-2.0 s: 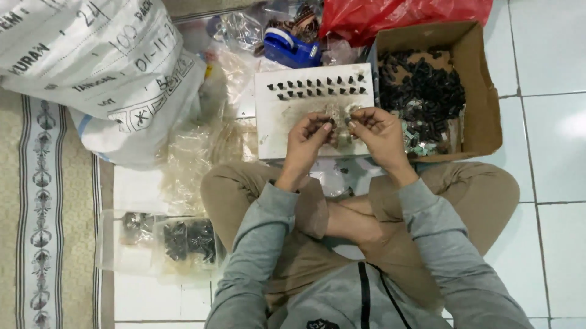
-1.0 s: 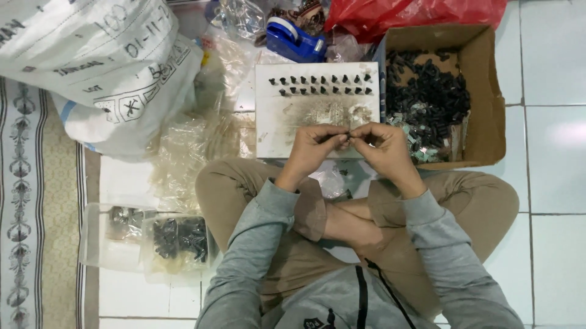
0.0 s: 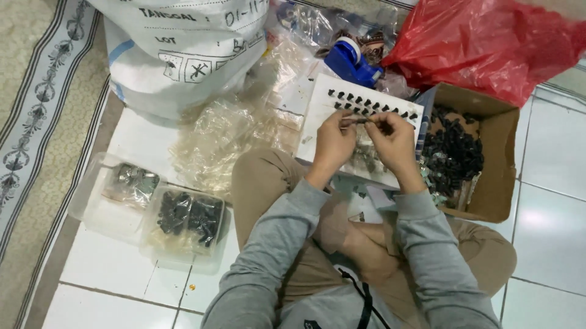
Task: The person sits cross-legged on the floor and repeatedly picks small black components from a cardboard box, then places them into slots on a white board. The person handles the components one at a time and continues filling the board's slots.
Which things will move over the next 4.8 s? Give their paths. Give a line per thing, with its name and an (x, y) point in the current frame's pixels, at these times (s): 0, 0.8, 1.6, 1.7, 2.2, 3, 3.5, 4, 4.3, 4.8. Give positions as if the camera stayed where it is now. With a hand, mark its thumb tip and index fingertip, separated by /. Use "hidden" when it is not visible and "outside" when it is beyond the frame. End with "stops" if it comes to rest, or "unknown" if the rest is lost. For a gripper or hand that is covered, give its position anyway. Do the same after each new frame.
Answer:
small black component: (360, 119) (328, 100) stops
left hand: (352, 125)/(352, 113) (323, 128)/(314, 102) (324, 124)/(315, 104) (322, 125)/(313, 103) (324, 124)/(314, 102) (398, 132)/(396, 116) (455, 166)/(455, 157) (463, 137)/(477, 133) (438, 155)/(438, 155) (452, 155)/(445, 150)
right hand: (367, 122)/(370, 118) (329, 102)/(328, 98) (326, 104)/(329, 99) (326, 102)/(329, 99) (326, 102)/(331, 98) (452, 156)/(455, 153) (465, 173)/(466, 172) (470, 167)/(466, 168) (467, 162)/(464, 161) (467, 160)/(461, 161)

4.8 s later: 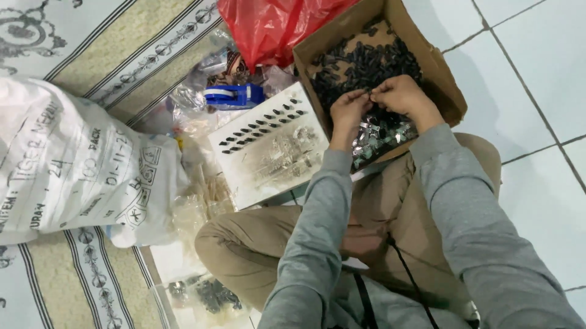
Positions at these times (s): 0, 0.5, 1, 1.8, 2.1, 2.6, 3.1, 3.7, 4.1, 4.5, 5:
small black component: (367, 92) (333, 118) (290, 150) (301, 138) (300, 140) (303, 141) (307, 146) (303, 139) (304, 139) (301, 133) (300, 123)
left hand: (367, 94)/(363, 91) (366, 106)/(368, 104) (280, 159)/(283, 152) (278, 146)/(281, 142) (277, 148)/(280, 142) (280, 149)/(284, 143) (287, 151)/(290, 144) (283, 148)/(285, 142) (284, 147)/(286, 140) (282, 148)/(281, 134) (284, 152)/(281, 132)
right hand: (371, 96)/(375, 95) (373, 109)/(382, 109) (321, 130)/(319, 130) (296, 138)/(295, 139) (295, 142)/(293, 144) (300, 144)/(300, 143) (298, 152)/(297, 155) (295, 143)/(296, 145) (296, 146)/(296, 148) (293, 138)/(294, 135) (294, 128)/(294, 126)

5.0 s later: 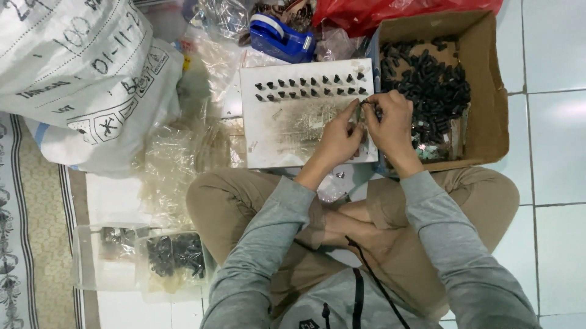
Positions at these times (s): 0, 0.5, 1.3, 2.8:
left hand: (360, 125)/(358, 103) (360, 127)/(358, 104) (431, 126)/(433, 118) (431, 97)/(429, 91)
right hand: (366, 104)/(368, 102) (363, 108)/(368, 101) (446, 113)/(447, 107) (444, 95)/(442, 99)

